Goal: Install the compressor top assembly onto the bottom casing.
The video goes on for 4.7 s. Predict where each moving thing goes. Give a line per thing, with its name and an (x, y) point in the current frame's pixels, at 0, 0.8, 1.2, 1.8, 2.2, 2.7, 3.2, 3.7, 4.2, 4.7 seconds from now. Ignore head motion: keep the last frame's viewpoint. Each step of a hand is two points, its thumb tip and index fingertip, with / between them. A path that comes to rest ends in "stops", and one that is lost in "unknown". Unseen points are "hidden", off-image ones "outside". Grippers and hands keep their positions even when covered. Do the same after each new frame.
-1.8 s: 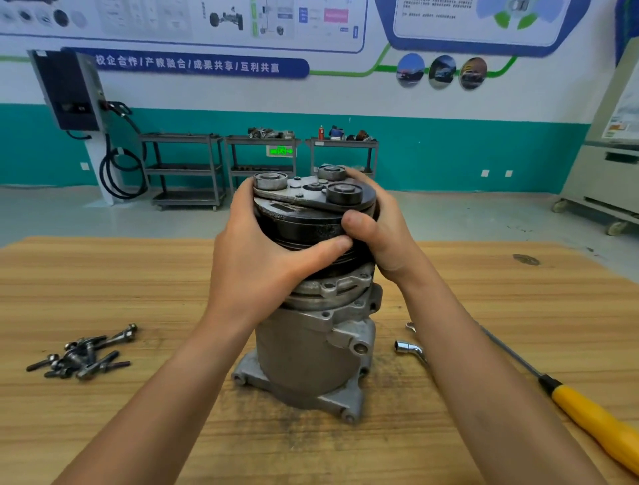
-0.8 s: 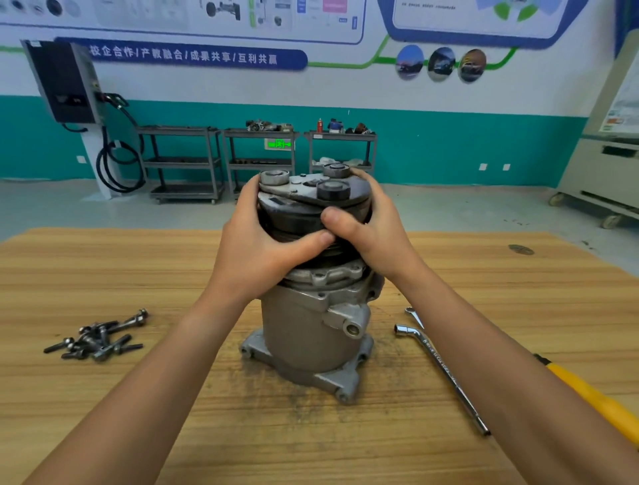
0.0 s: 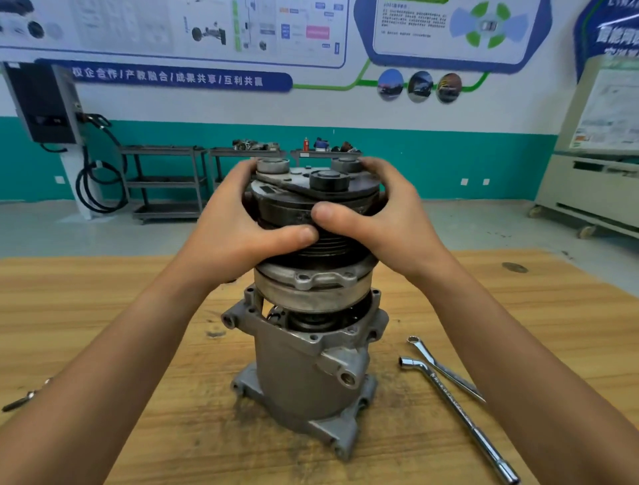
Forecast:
compressor top assembly with black pulley: (315, 230) (317, 255) (312, 255) (310, 259) (301, 265) (303, 260) (303, 261) (312, 254) (306, 246) (310, 254)
grey metal compressor bottom casing: (310, 372) (310, 372) (310, 372) (310, 369) (298, 379) (296, 375) (298, 376) (308, 363) stops
black cable with white connector: hidden hidden hidden hidden (180, 343) (199, 325) (162, 281) (167, 434) stops
left hand: (312, 234)/(294, 166) (334, 277)/(288, 202) (236, 208)/(245, 223) (226, 286)/(262, 312) (155, 300)/(180, 294) (187, 326)/(201, 315) (139, 276)/(143, 278) (305, 257)/(271, 186) (312, 249)/(286, 193) (317, 261)/(295, 196)
right hand: (311, 216)/(342, 156) (324, 267)/(338, 199) (329, 292)/(387, 207) (357, 352)/(407, 258) (304, 385)/(354, 279) (287, 385)/(342, 276) (313, 382)/(344, 281) (304, 238)/(347, 177) (298, 227)/(324, 178) (305, 248)/(325, 189)

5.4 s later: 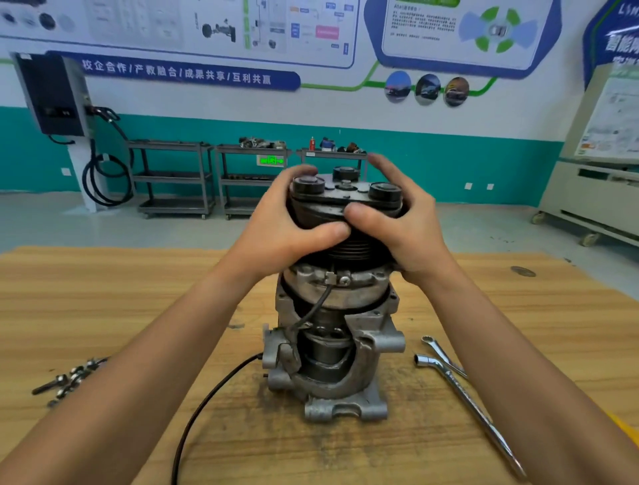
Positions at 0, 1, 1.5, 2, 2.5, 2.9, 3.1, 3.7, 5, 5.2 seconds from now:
compressor top assembly with black pulley: (342, 238) (337, 217) (342, 227) (340, 244) (342, 251) (338, 246) (338, 244) (341, 248) stops
left hand: (346, 230)/(324, 169) (355, 177)/(338, 199) (372, 194)/(345, 198) (352, 216)/(328, 189) (358, 243)/(316, 190) (283, 209)/(316, 232) (269, 220)/(309, 251) (252, 243)/(283, 255) (301, 303)/(278, 251) (298, 302)/(283, 261)
right hand: (347, 212)/(363, 152) (346, 155)/(326, 179) (356, 174)/(336, 187) (349, 200)/(345, 176) (354, 225)/(347, 179) (328, 302)/(377, 205) (357, 298)/(393, 228) (386, 280)/(398, 259) (364, 306)/(403, 246) (370, 297)/(395, 260)

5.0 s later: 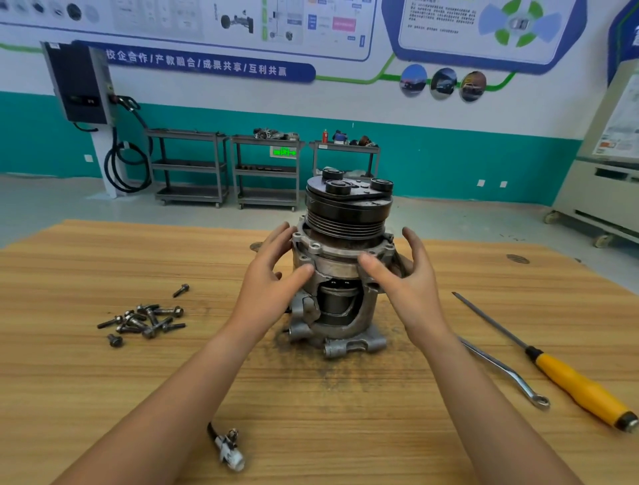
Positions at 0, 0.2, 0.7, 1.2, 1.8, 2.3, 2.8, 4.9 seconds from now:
left hand: (313, 261)/(297, 217) (310, 261)/(301, 224) (312, 256)/(290, 216) (310, 258)/(305, 229) (322, 257)/(311, 224) (328, 217)/(281, 176) (357, 232)/(326, 170) unknown
right hand: (363, 259)/(400, 220) (368, 255)/(393, 233) (383, 245)/(394, 239) (373, 251)/(389, 229) (376, 253)/(396, 229) (392, 207)/(398, 213) (337, 215)/(358, 184) unknown

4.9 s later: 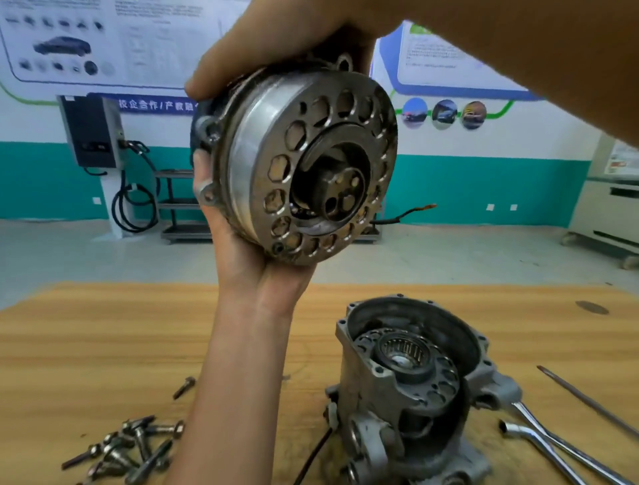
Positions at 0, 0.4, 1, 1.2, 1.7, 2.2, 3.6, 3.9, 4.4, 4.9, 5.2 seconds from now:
compressor top assembly with black pulley: hidden hidden (430, 284) (432, 297) (432, 308) (429, 306) (437, 306) (441, 310) (439, 306) (443, 292) (445, 307)

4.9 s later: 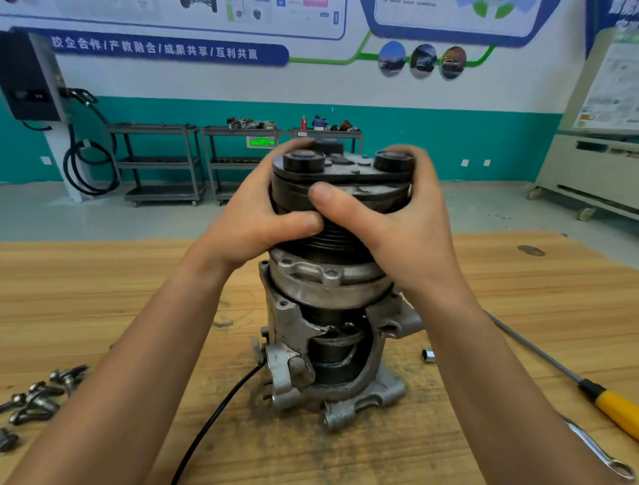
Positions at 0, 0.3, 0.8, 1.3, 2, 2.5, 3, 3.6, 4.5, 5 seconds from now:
compressor top assembly with black pulley: (337, 222) (338, 235) (326, 234) (330, 236) (329, 234) (334, 238) (341, 236) (362, 212) (344, 227) (335, 241)
left hand: (320, 223)/(318, 145) (330, 263)/(325, 164) (313, 264)/(306, 174) (318, 288)/(306, 214) (308, 287)/(287, 209) (360, 252)/(302, 180) (358, 250)/(324, 180) (383, 216)/(355, 142) (334, 237)/(330, 170) (344, 267)/(320, 190)
right hand: (315, 199)/(364, 158) (315, 229)/(367, 178) (304, 231)/(350, 170) (310, 224)/(353, 172) (317, 220)/(355, 178) (336, 232)/(333, 158) (352, 220)/(349, 155) (388, 177)/(382, 115) (334, 197)/(367, 133) (311, 224)/(351, 155)

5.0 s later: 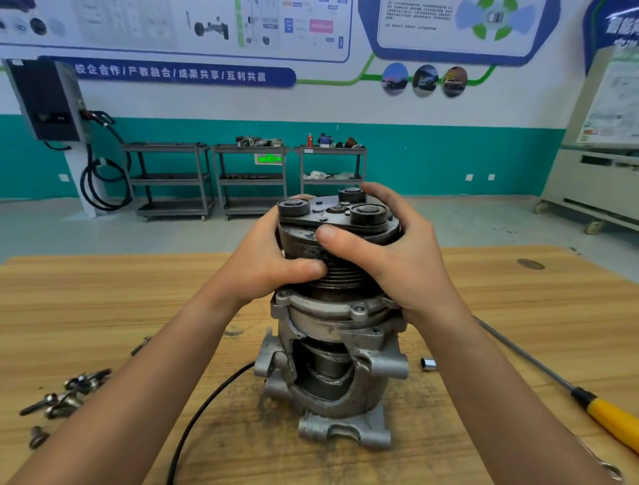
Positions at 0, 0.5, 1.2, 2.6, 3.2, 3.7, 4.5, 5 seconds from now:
left hand: (345, 279)/(325, 209) (347, 270)/(328, 196) (341, 272)/(324, 187) (298, 287)/(306, 267) (288, 238)/(296, 260) (283, 235)/(310, 238) (285, 266)/(308, 262) (277, 250)/(295, 269)
right hand: (316, 242)/(351, 180) (332, 254)/(362, 197) (329, 258)/(361, 188) (338, 349)/(404, 294) (338, 373)/(434, 279) (331, 347)/(406, 276) (351, 326)/(403, 255) (354, 333)/(395, 286)

